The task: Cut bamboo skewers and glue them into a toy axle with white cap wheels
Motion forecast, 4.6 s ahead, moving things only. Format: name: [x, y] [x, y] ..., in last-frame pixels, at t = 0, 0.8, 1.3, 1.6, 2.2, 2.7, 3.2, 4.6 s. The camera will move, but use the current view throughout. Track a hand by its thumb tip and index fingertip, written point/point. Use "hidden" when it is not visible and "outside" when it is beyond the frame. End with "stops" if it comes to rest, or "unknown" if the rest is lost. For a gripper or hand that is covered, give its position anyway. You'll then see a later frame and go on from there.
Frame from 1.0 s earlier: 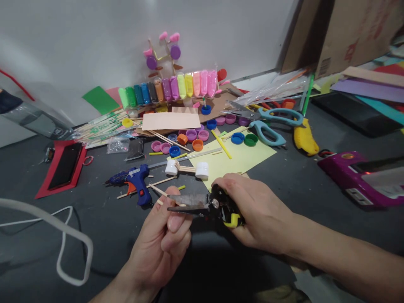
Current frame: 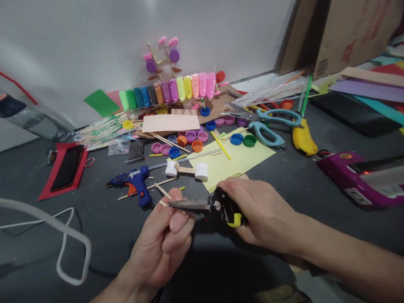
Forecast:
black and yellow shears: [222, 209] [221, 207] [220, 208] [223, 199] [231, 173] [241, 172] [232, 195] [225, 213]
short bamboo piece: [163, 204] [161, 204] [161, 203] [160, 204] [181, 213] [183, 221] [156, 202] [164, 203]
left hand: [180, 199]/[175, 215] [181, 198]/[173, 214] [182, 199]/[175, 217] [175, 194]/[174, 210] [181, 193]/[191, 195] [185, 193]/[199, 219] [174, 193]/[176, 199] [180, 200]/[177, 216]
right hand: [238, 210]/[219, 200] [236, 209]/[217, 198] [230, 210]/[214, 196] [231, 203]/[215, 186] [234, 185]/[229, 161] [243, 184]/[244, 169] [227, 205]/[218, 178] [241, 217]/[218, 200]

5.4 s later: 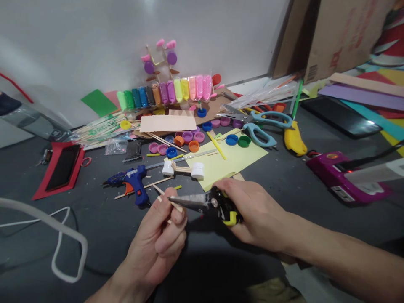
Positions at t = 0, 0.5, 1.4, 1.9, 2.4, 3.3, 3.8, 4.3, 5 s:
short bamboo piece: [160, 199] [160, 199] [160, 199] [159, 199] [157, 199] [167, 218] [169, 219] hidden hidden
left hand: [178, 196]/[173, 210] [177, 199]/[175, 203] [177, 200]/[173, 205] [176, 200]/[174, 204] [174, 201]/[168, 207] [172, 202]/[167, 206] [175, 204]/[168, 209] [172, 203]/[166, 207] [171, 204]/[166, 201]

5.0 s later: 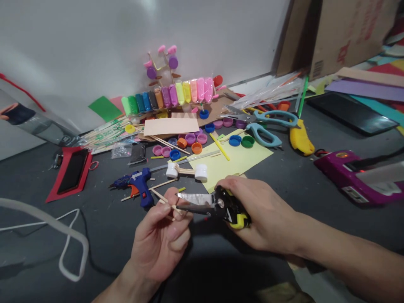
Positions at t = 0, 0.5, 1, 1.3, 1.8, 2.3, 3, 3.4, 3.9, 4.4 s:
black and yellow shears: [226, 207] [223, 213] [233, 176] [246, 164] stops
long bamboo stick: [166, 201] [167, 202] [177, 200] [186, 196] [192, 196] [190, 201] [192, 210] [201, 183] [200, 186] [200, 186]
short bamboo piece: hidden hidden [181, 225] [184, 230] [188, 239] [190, 239] [200, 255] [204, 213] [203, 217] [203, 218]
left hand: [174, 206]/[169, 203] [175, 206]/[170, 209] [186, 197]/[184, 214] [190, 196]/[192, 225] [198, 202]/[203, 229] [200, 206]/[213, 225] [221, 235]/[242, 250] [206, 205]/[221, 218] [209, 211]/[219, 227] [211, 214]/[222, 232]
right hand: [231, 212]/[216, 196] [238, 216]/[219, 203] [233, 187]/[228, 169] [239, 174]/[253, 164] [236, 170]/[241, 156] [184, 209]/[192, 208] [188, 234]/[201, 224] [194, 203]/[208, 206] [191, 202]/[204, 202] [192, 200]/[203, 200]

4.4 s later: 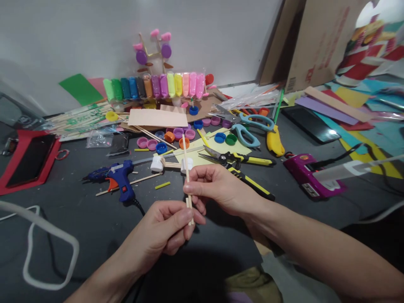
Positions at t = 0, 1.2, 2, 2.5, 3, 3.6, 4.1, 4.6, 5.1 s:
black and yellow shears: [233, 162] [233, 162] [233, 162] [233, 162] [233, 162] [233, 162] [237, 168] [235, 196] [227, 206]
long bamboo stick: [187, 178] [188, 177] [189, 175] [178, 174] [172, 167] [182, 162] [181, 162] [185, 160] [188, 164]
short bamboo piece: [188, 210] [191, 215] [189, 212] [181, 203] [179, 201] [182, 205] stops
left hand: [196, 206]/[205, 222] [196, 209]/[200, 237] [195, 206]/[207, 218] [189, 200]/[200, 220] [187, 198]/[183, 228] [189, 206]/[197, 220] [188, 206]/[197, 219] [187, 204]/[196, 226] [187, 205]/[195, 222]
right hand: [179, 192]/[189, 192] [180, 203]/[193, 204] [178, 203]/[194, 203] [177, 210]/[179, 189] [182, 209]/[175, 186] [185, 203]/[185, 192] [248, 182]/[247, 161] [259, 210]/[233, 187] [257, 222]/[228, 211]

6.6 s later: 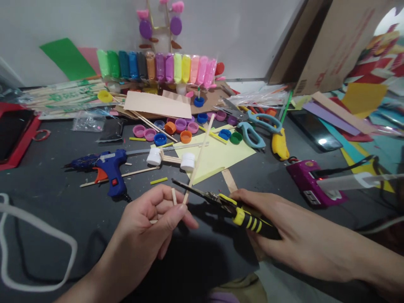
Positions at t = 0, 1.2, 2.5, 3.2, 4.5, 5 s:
black and yellow shears: hidden [228, 210] [226, 210] [246, 174] hidden [248, 176]
long bamboo stick: [198, 161] [202, 157] [203, 160] [223, 168] [209, 150] [213, 145]
short bamboo piece: [174, 197] [165, 203] [167, 202] [167, 208] [172, 208] [169, 199]
short bamboo piece: hidden hidden hidden hidden [189, 207] [178, 195]
left hand: [186, 199]/[183, 206] [182, 198]/[179, 211] [184, 196]/[183, 211] [182, 203]/[185, 218] [191, 204]/[195, 217] [182, 195]/[184, 211]

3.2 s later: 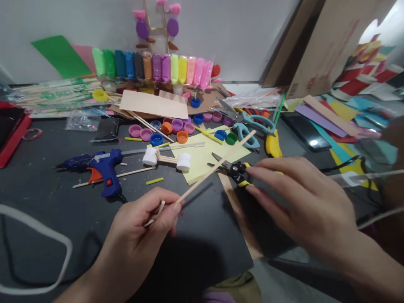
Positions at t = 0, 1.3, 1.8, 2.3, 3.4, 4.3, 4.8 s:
black and yellow shears: [240, 173] hidden [242, 175] [258, 182] [202, 196] [205, 198] [206, 202]
long bamboo stick: [216, 167] [204, 150] [208, 144] stops
short bamboo piece: [162, 207] [167, 208] [164, 199] [159, 202] hidden hidden hidden
short bamboo piece: hidden [184, 206] [173, 195] [173, 199] [148, 197] [153, 196] hidden
left hand: [177, 202]/[180, 217] [185, 203]/[190, 216] [177, 194]/[179, 210] [176, 195]/[181, 205] [171, 189]/[172, 203] [171, 191]/[173, 213] [173, 193]/[180, 217]
right hand: [245, 187]/[237, 173] [208, 149]/[203, 154] [249, 191]/[245, 165] [253, 195]/[241, 168] [210, 205]/[193, 181] [218, 208]/[197, 185] [220, 206]/[198, 187]

